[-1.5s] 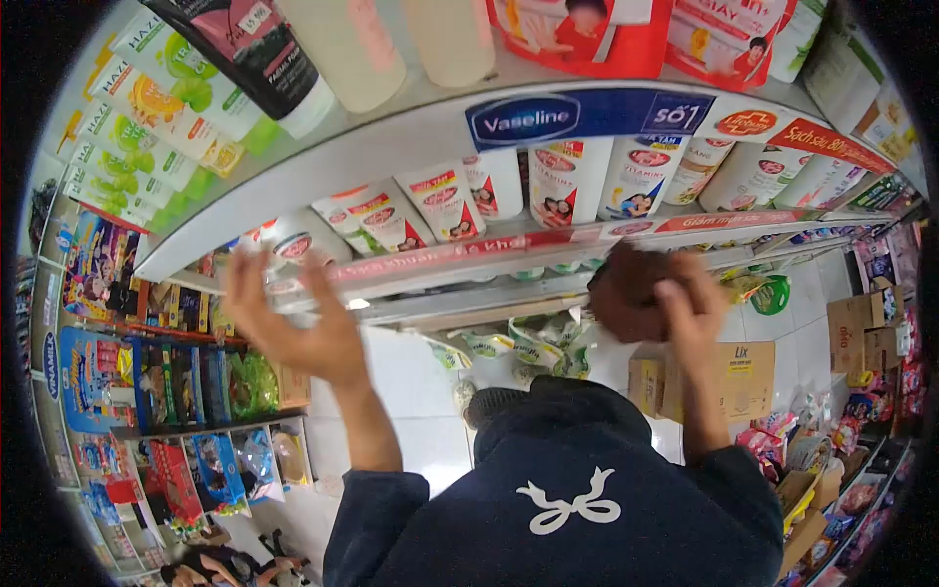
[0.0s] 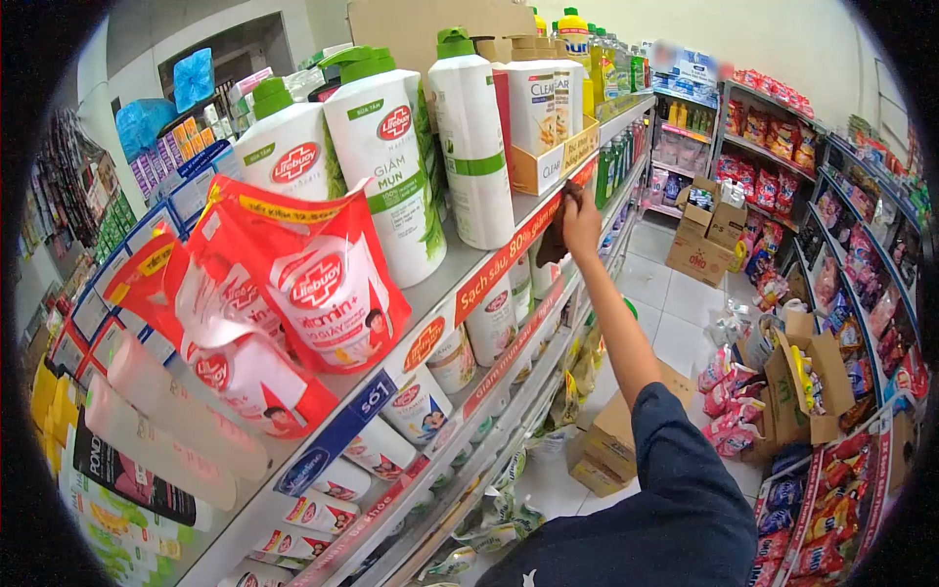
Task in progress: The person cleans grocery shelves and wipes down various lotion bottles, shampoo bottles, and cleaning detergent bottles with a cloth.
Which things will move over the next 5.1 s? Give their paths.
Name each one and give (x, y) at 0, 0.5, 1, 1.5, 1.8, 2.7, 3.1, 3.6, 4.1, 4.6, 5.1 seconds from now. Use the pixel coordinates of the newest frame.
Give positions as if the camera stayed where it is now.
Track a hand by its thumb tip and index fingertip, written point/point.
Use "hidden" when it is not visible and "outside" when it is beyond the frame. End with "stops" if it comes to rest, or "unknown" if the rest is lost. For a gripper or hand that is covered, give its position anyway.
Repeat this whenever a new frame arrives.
brown cloth: hidden hidden hidden (358, 437) (246, 553) hidden outside outside outside (344, 553) (296, 583)

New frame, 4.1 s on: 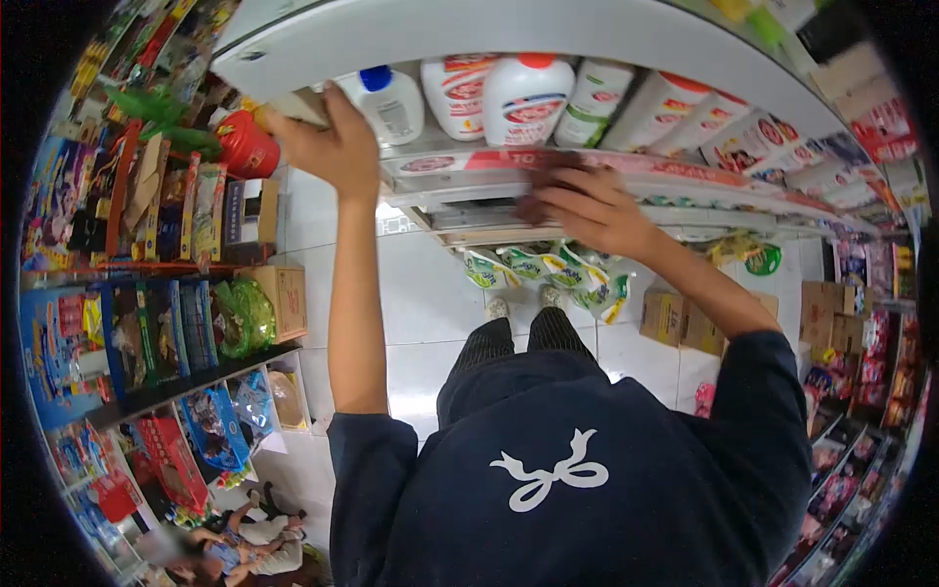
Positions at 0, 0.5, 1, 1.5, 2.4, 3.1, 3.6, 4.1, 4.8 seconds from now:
brown cloth: (546, 183) (644, 178) (570, 159) (722, 187) (764, 206) (686, 194) (731, 210) (824, 219) (805, 210)
left hand: (331, 82)/(293, 82) (328, 80)/(294, 84) (330, 82)/(290, 94) (329, 81)/(285, 82) (328, 83)/(296, 83) (316, 88)/(281, 91) (309, 91)/(287, 93) (640, 129)/(626, 108) unknown
right hand: (566, 219)/(556, 208) (651, 196)/(639, 177) (576, 182)/(581, 164) (722, 196)/(725, 186) (773, 200)/(782, 200) (667, 191)/(700, 199) (735, 208)/(743, 209) (832, 220)/(832, 227) (800, 216)/(814, 208)

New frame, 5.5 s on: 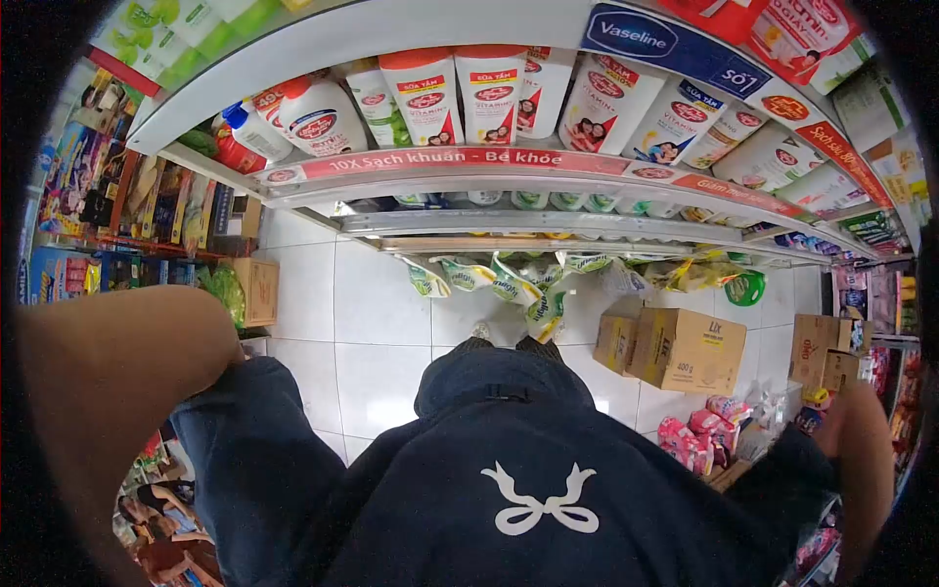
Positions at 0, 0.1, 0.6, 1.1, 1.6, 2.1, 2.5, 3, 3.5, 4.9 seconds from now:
brown cloth: hidden hidden hidden hidden (544, 395) (548, 377) (511, 270) (481, 280) (528, 305) (517, 354)
white Clear shampoo pump bottle: (484, 198) (484, 198) (484, 198) (484, 198) (483, 211) (482, 225) (485, 321) (457, 334) (449, 325) (472, 324)
left hand: (519, 564)/(706, 584) (428, 523)/(542, 572) (272, 396)/(259, 404) (381, 321)/(360, 308) (505, 187)/(495, 163) (491, 239)/(481, 205) (503, 320)/(485, 293) (495, 340)/(474, 315) (393, 328)/(395, 319) (457, 320)/(444, 295)
right hand: (863, 156)/(856, 122) (846, 140)/(838, 111) (809, 136)/(804, 126) (801, 232)/(788, 221) (557, 384)/(554, 384) (564, 360)/(562, 357) (537, 295)/(527, 291) (492, 300)/(487, 305) (529, 308)/(533, 284) (544, 329)/(520, 309)

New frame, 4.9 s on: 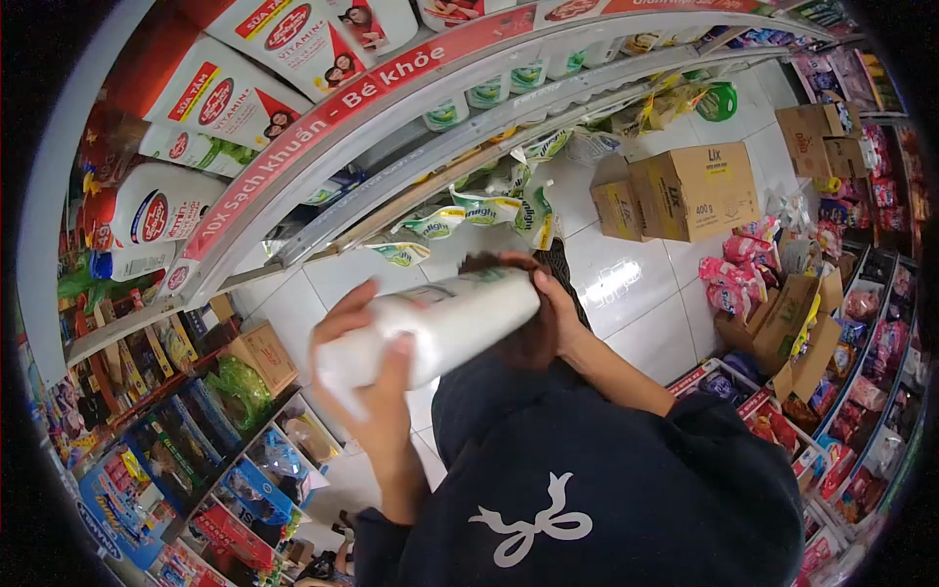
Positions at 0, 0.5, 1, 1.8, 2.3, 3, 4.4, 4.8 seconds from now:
brown cloth: (521, 316) (451, 262) (470, 357) (489, 348) (548, 296) (634, 285) (640, 252) (665, 243)
white Clear shampoo pump bottle: (440, 326) (462, 373) (436, 420) (418, 443) (450, 339) (402, 159) hidden hidden
left hand: (409, 352)/(376, 324) (496, 409)/(461, 412) (416, 468)/(387, 441) (440, 500)/(383, 496) (419, 385)/(362, 335) (424, 173)/(374, 165) (456, 106)/(426, 83) (431, 86)/(410, 76)
right hand: (537, 270)/(496, 256) (473, 295)/(444, 284) (450, 349)/(430, 349) (460, 322)/(435, 354) (534, 254)/(500, 244) (658, 254)/(638, 244) (662, 219)/(632, 217) (688, 214)/(657, 205)

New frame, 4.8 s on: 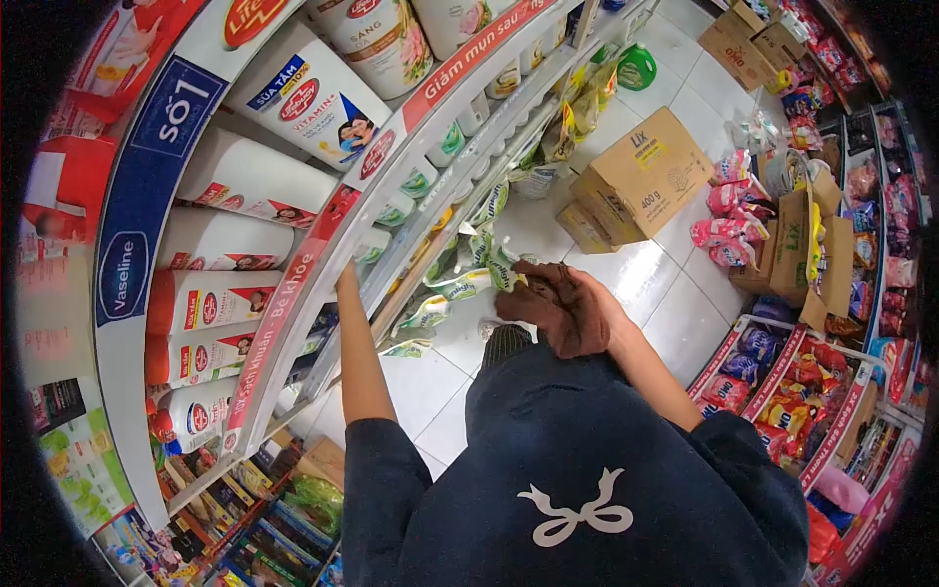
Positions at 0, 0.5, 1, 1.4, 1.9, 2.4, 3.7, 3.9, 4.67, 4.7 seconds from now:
brown cloth: (558, 305) (564, 294) (404, 392) (376, 453) (363, 480) (341, 465) (455, 422) (435, 421) (346, 476) (352, 471)
white Clear shampoo pump bottle: (370, 247) (403, 288) (423, 434) (426, 484) (422, 510) (399, 513) (396, 502) (375, 505) (362, 488) (361, 490)
left hand: (343, 237)/(325, 234) (405, 285)/(391, 276) (405, 443)/(387, 440) (402, 482)/(327, 462) (405, 503)/(316, 489) (373, 504)/(365, 507) (353, 552)/(339, 544) (339, 557)/(330, 547) (344, 536)/(320, 535) (343, 538)/(319, 538)
right hand: (571, 267)/(538, 274) (569, 254)/(542, 270) (403, 386)/(406, 399) (390, 453)/(389, 456) (374, 487)/(375, 485) (375, 489)/(353, 474) (425, 426)/(405, 424) (407, 434)/(387, 431) (338, 487)/(334, 466) (343, 484)/(338, 463)

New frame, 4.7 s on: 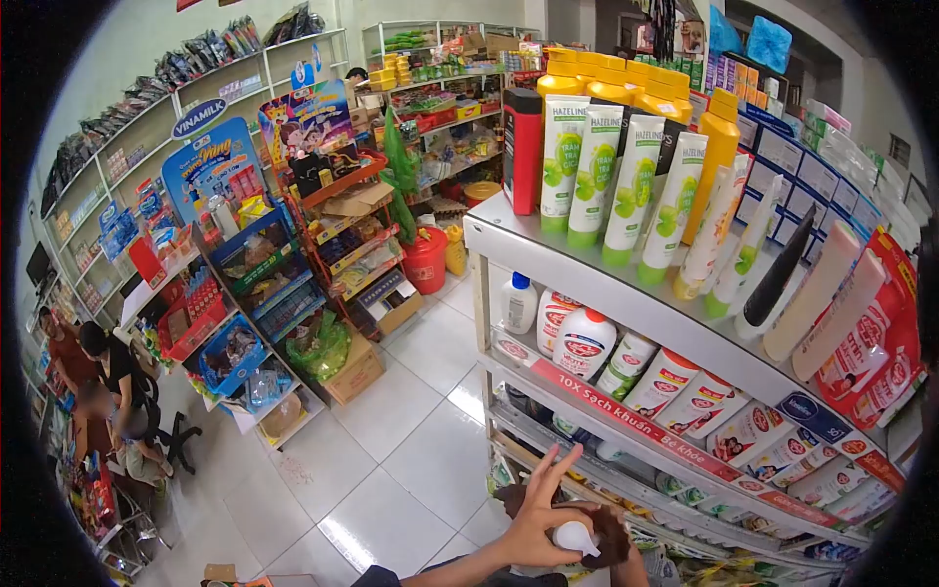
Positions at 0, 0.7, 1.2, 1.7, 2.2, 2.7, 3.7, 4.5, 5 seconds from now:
brown cloth: (590, 528) (646, 586) (662, 574) outside (713, 585) outside outside outside outside
white Clear shampoo pump bottle: (574, 537) (629, 553) (696, 567) (664, 488) (650, 475) hidden hidden hidden hidden
left hand: (581, 546)/(590, 528) (631, 536)/(634, 516) outside/(700, 576) (670, 481)/(651, 472) (653, 463)/(643, 450) (656, 449)/(649, 432) (703, 474)/(700, 455) outside outside/(805, 585)
right hand: (586, 525)/(572, 507) (634, 540)/(612, 536) (672, 550)/(656, 549) (704, 576)/(696, 571) (732, 576)/(724, 570) outside outside outside outside

